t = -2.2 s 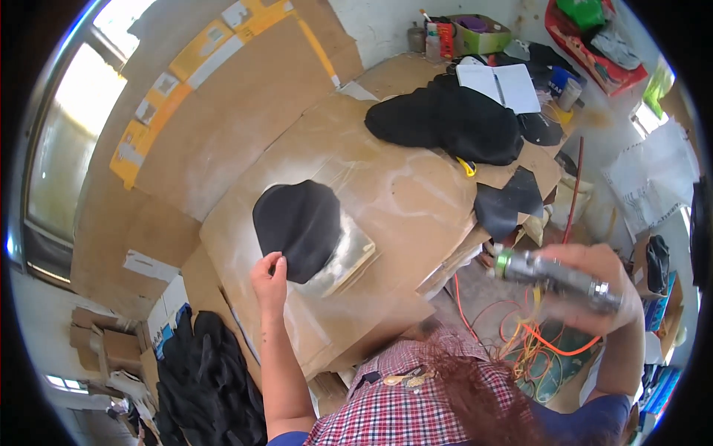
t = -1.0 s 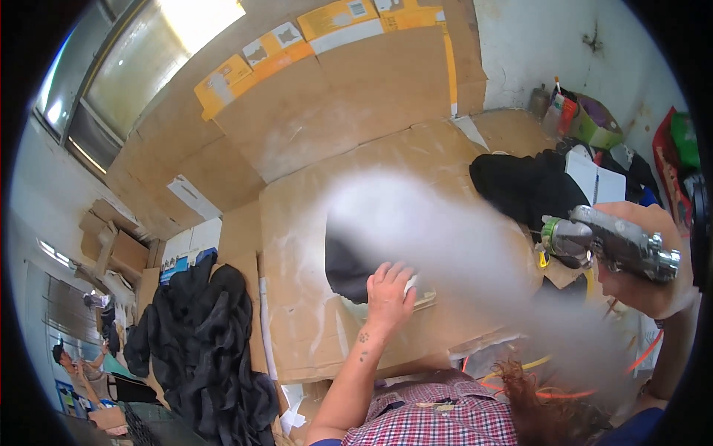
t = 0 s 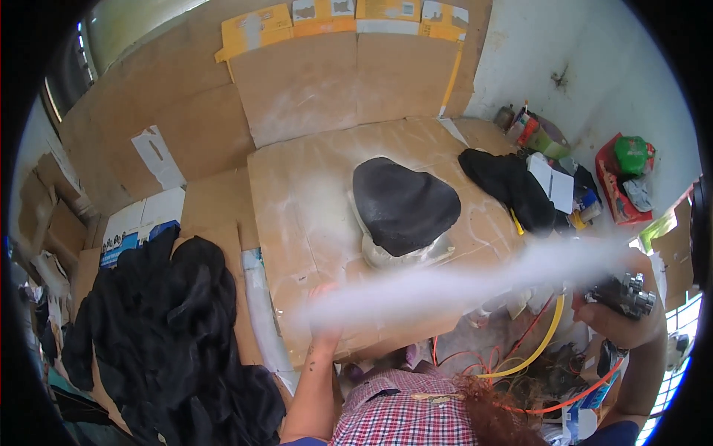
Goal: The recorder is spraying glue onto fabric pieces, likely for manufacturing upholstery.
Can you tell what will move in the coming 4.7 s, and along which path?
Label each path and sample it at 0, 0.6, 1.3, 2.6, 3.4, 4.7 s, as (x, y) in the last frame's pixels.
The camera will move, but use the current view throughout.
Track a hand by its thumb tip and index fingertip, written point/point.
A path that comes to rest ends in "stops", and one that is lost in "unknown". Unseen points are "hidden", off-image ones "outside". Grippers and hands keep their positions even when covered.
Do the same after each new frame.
metal glue spray gun: (615, 292) (622, 333) (617, 359) (497, 247) (417, 307) (574, 327)
black fabric piece: (404, 205) (404, 205) (404, 205) (408, 250) (124, 368) hidden
left hand: (338, 296)/(337, 290) (336, 296)/(336, 290) (337, 295)/(336, 290) (348, 264)/(348, 256) (92, 385)/(94, 379) (362, 225)/(365, 219)
right hand: (583, 328)/(576, 258) (611, 367)/(624, 302) (595, 387)/(603, 337) (507, 257)/(488, 242) (421, 326)/(402, 305) (576, 348)/(575, 317)

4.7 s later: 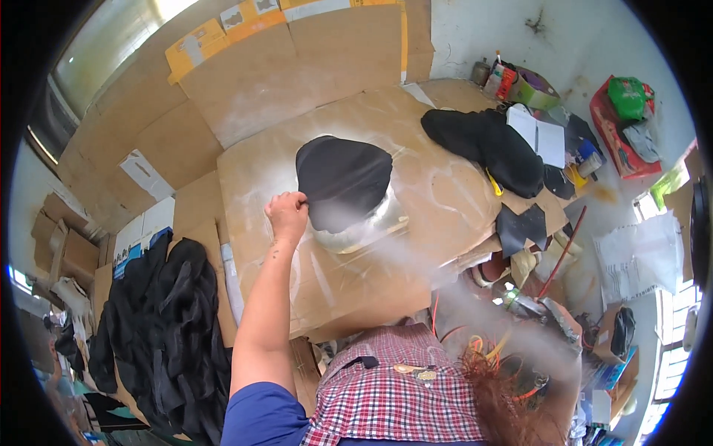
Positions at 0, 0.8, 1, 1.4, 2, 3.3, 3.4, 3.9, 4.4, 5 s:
metal glue spray gun: (537, 314) (505, 344) (534, 324) (592, 271) (591, 184) (513, 185) (464, 189) (576, 338) (489, 418) (588, 384)
left hand: (305, 206)/(306, 200) (275, 248)/(273, 241) (286, 235)/(282, 225) (325, 218)/(327, 204) (357, 211)/(360, 182) (276, 271)/(275, 260) (278, 274)/(278, 264) (280, 283)/(280, 274) (284, 292)/(283, 282) (278, 290)/(278, 282)
right hand: (536, 345)/(542, 299) (487, 380)/(511, 315) (513, 357)/(533, 295) (573, 287)/(571, 243) (595, 210)/(583, 171) (499, 256)/(505, 153) (445, 253)/(481, 136) (502, 414)/(581, 276) outside/(503, 370) (540, 431)/(588, 336)

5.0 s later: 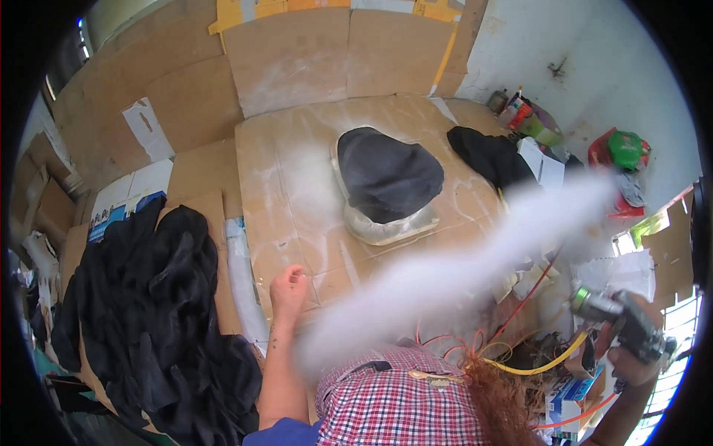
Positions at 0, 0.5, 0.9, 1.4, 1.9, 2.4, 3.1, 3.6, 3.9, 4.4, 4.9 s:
metal glue spray gun: (624, 321) (630, 243) (612, 183) (624, 212) (540, 226) (474, 240) (554, 293) (571, 340) (583, 319) (591, 260) (593, 183)
black fabric piece: (388, 175) (383, 172) (379, 177) (383, 176) (345, 206) (123, 255) hidden hidden hidden hidden hidden
black fabric piece: hidden hidden hidden hidden (383, 169) (383, 169) (383, 169) (380, 175) (378, 175) (366, 175) (378, 168)
left hand: (299, 278)/(298, 269) (377, 213)/(373, 215) (384, 220)/(381, 224) (383, 219)/(379, 223) (270, 195)/(273, 193) (115, 288)/(115, 282) (333, 216)/(334, 199) (351, 193)/(352, 184) (343, 194)/(344, 186) (320, 207)/(326, 193) (392, 222)/(395, 197)
right hand: (604, 356)/(617, 297) (631, 273)/(626, 227) (619, 207)/(604, 172) (626, 229)/(615, 191) (547, 248)/(531, 208) (481, 267)/(464, 226) (552, 311)/(547, 279) (564, 364)/(566, 329) (576, 342)/(578, 308) (590, 275)/(587, 245) (597, 207)/(585, 171)

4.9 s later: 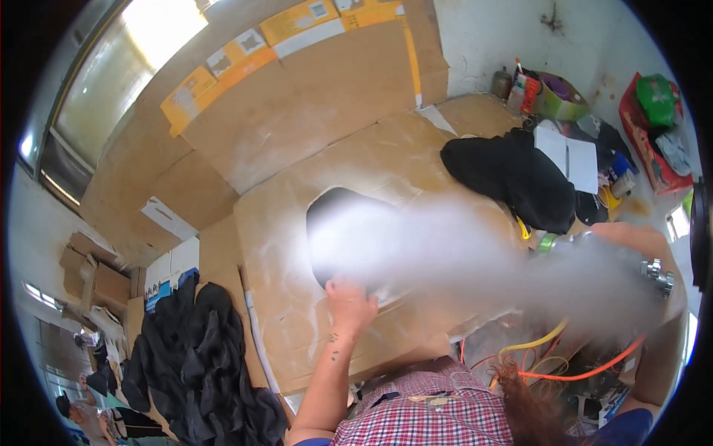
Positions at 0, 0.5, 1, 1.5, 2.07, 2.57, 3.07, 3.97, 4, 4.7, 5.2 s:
metal glue spray gun: (607, 259) (456, 361) outside outside outside outside (580, 342) (529, 269) (520, 275) (410, 373) (449, 413)
black fabric piece: (348, 236) (358, 240) (358, 240) (358, 240) (358, 240) (358, 240) (358, 240) (327, 287) (316, 295) (179, 303) (206, 319)
left hand: (367, 295)/(367, 268) (383, 323)/(380, 296) (338, 353)/(339, 339) (320, 352)/(319, 341) (321, 353)/(321, 343) (313, 350)/(312, 341) (356, 301)/(355, 299) (272, 309)/(277, 302) (257, 313)/(261, 306) (161, 322)/(164, 317) (178, 318)/(173, 316)
right hand: (606, 308)/(593, 237) (440, 413)/(452, 321) outside outside outside outside (561, 399)/(579, 304) (534, 299)/(525, 250) (523, 306)/(513, 263) (393, 386)/(386, 347) (431, 438)/(453, 386)

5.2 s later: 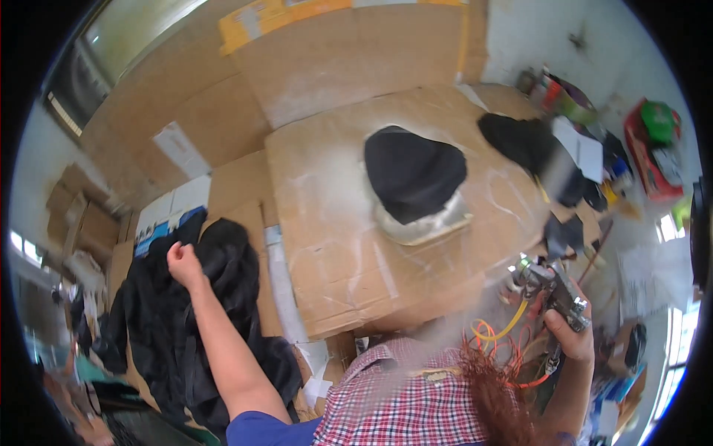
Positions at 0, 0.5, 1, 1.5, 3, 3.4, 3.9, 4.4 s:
metal glue spray gun: (555, 290) (587, 343) (632, 283) (637, 199) (525, 350) (505, 404) (547, 414) (594, 374)
black fabric piece: (412, 173) (419, 173) (415, 170) (432, 165) (416, 171) stops
left hand: (192, 243)/(185, 241) (390, 197)/(393, 187) (372, 200)/(377, 190) (418, 204)/(421, 187) (298, 253)/(305, 262) (308, 253)/(315, 262) (316, 254)/(321, 262) (335, 251)/(335, 250)
right hand: (548, 316)/(549, 270) (579, 366)/(590, 325) (627, 302)/(628, 268) (641, 220)/(630, 187) (505, 350)/(489, 261) (488, 411)/(495, 340) (527, 443)/(552, 378) (572, 402)/(598, 340)

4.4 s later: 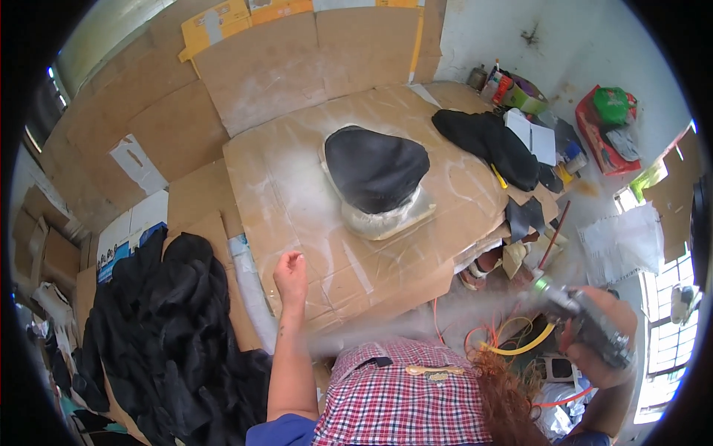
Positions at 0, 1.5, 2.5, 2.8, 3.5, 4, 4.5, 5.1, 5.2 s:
metal glue spray gun: (585, 320) (611, 203) (510, 219) (504, 234) (483, 274) (560, 285) (574, 321) (592, 240) (591, 218)
black fabric piece: (374, 167) (380, 167) (339, 255) (244, 265) (176, 269) (203, 258) hidden hidden hidden
black fabric piece: hidden hidden (376, 163) (376, 163) (376, 163) (376, 163) (368, 170) stops
left hand: (300, 256)/(300, 255) (364, 209)/(358, 215) (256, 255)/(263, 243) (180, 248)/(187, 239) (137, 284)/(142, 284) (335, 211)/(331, 195) (342, 192)/(341, 183) (323, 207)/(322, 198) (319, 210)/(320, 200)
right hand: (572, 349)/(580, 291) (612, 226)/(606, 194) (518, 235)/(500, 213) (478, 248)/(461, 226) (467, 288)/(460, 254) (551, 300)/(551, 268) (565, 344)/(568, 306) (591, 258)/(586, 225) (592, 238)/(587, 208)

